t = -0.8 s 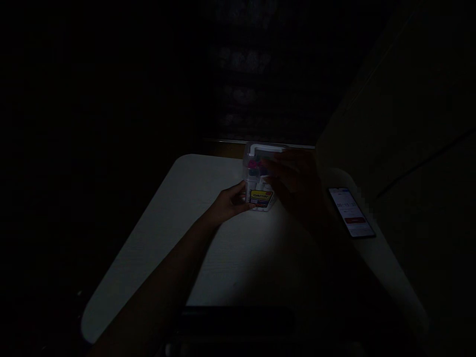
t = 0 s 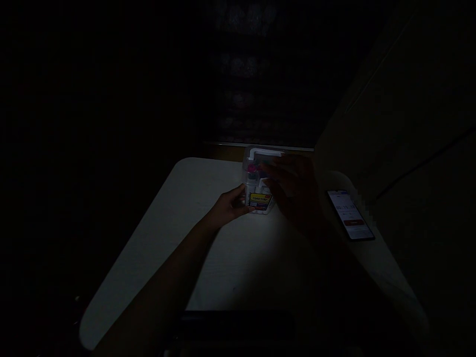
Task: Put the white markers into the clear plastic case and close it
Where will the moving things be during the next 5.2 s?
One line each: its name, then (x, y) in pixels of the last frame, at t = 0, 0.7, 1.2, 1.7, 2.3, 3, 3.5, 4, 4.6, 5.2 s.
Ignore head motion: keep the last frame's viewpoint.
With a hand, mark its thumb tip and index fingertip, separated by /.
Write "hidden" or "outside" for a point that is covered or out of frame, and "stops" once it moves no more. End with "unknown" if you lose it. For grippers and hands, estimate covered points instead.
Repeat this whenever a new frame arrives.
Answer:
clear plastic marker case: (260, 181) (266, 178) (266, 178) (266, 178) (266, 178) (266, 178) (266, 178) (270, 177) (267, 179) (266, 179)
left hand: (255, 210)/(255, 188) (230, 191)/(228, 178) (231, 185)/(223, 174) (230, 185)/(224, 175) (230, 185)/(224, 175) (231, 184)/(225, 175) (238, 182)/(236, 170) (269, 207)/(259, 183) (266, 207)/(260, 183) (265, 208)/(260, 180)
right hand: (267, 181)/(260, 166) (295, 178)/(295, 165) (288, 190)/(293, 181) stops

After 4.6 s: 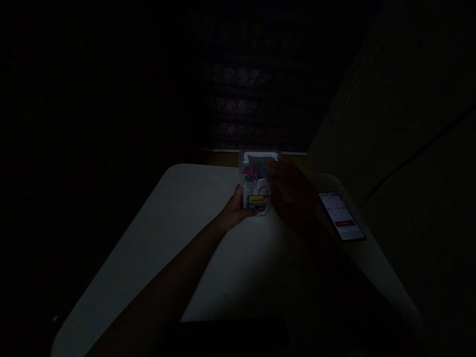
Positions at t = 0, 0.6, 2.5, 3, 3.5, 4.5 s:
clear plastic marker case: (258, 183) (257, 184) (260, 194) (263, 192) (260, 195) (246, 190)
left hand: (259, 212)/(253, 188) (258, 213)/(253, 185) (251, 225)/(258, 202) (253, 225)/(261, 200) (261, 228)/(264, 200) (222, 183)/(221, 169)
right hand: (274, 188)/(265, 182) (273, 191)/(264, 197) unknown

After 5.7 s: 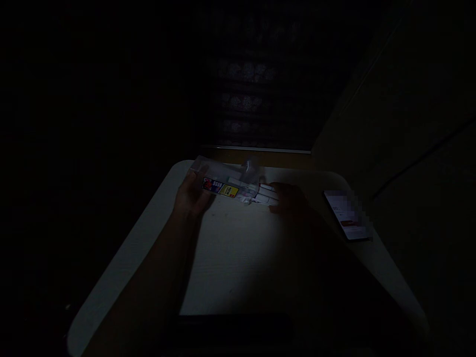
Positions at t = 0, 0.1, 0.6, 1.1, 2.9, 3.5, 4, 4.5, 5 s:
clear plastic marker case: (225, 181) (230, 182) (221, 181) (187, 177) (217, 173) (239, 169) (224, 175) (203, 176) (200, 168)
left hand: (197, 169)/(200, 161) (198, 169)/(201, 163) (191, 170)/(194, 167) (146, 170)/(163, 166) (183, 164)/(197, 161) (223, 184)/(215, 163) (196, 164)/(217, 168) (192, 172)/(203, 165) (191, 170)/(201, 163)
right hand: (268, 207)/(266, 185) (263, 213)/(264, 182) (258, 213)/(258, 183) (261, 211)/(259, 190) (246, 181)/(251, 158) (265, 164)/(269, 140) (237, 197)/(225, 159) (248, 189)/(252, 153) (268, 188)/(266, 190)

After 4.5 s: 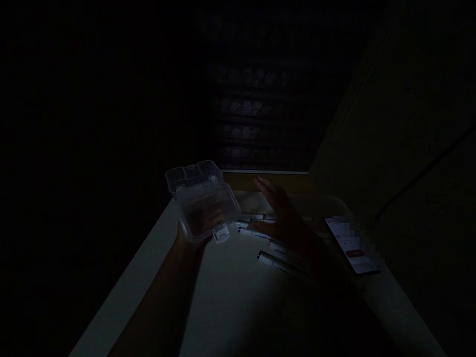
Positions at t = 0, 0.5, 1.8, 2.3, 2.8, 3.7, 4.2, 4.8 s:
clear plastic marker case: (206, 206) (204, 199) (207, 195) (216, 199) stops
white marker with green caps: hidden (268, 217) hidden (262, 204) (234, 208) (234, 208) (233, 209) hidden
white marker with dark green caps: hidden (273, 229) (273, 229) (273, 229) (273, 229) (270, 226) (267, 222) (259, 209)
right hand: (249, 222)/(252, 187) (270, 216)/(268, 217) unknown

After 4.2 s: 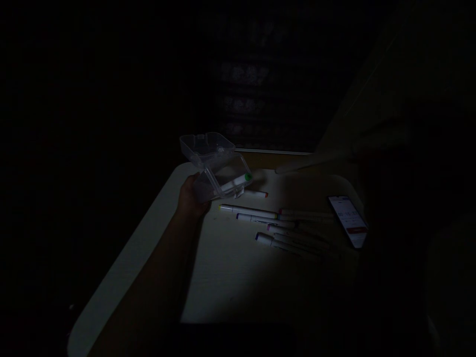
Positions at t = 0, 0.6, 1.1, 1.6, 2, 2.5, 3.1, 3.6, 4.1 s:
white marker with dark green caps: (269, 195) (263, 174) (251, 185) (238, 188) stops
white marker with magenta caps: (306, 213) (306, 213) (306, 213) (306, 213) (303, 210) (300, 206) (297, 202) (306, 171) hidden

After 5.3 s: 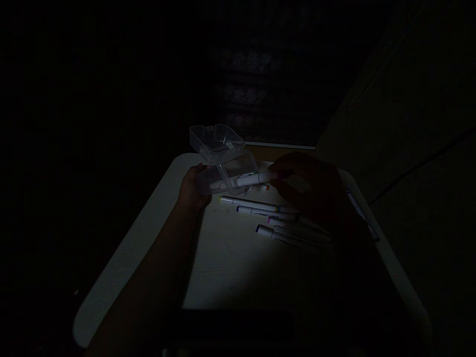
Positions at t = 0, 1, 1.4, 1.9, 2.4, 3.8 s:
white marker with magenta caps: (251, 179) (228, 185) (229, 185) (228, 186) (228, 185) (232, 184)
white marker with light blue caps: hidden hidden (303, 190) (298, 172) hidden (221, 188)
right hand: (275, 181)/(267, 175) (279, 208)/(273, 203) (288, 189)/(280, 186) (321, 156)/(311, 146) unknown

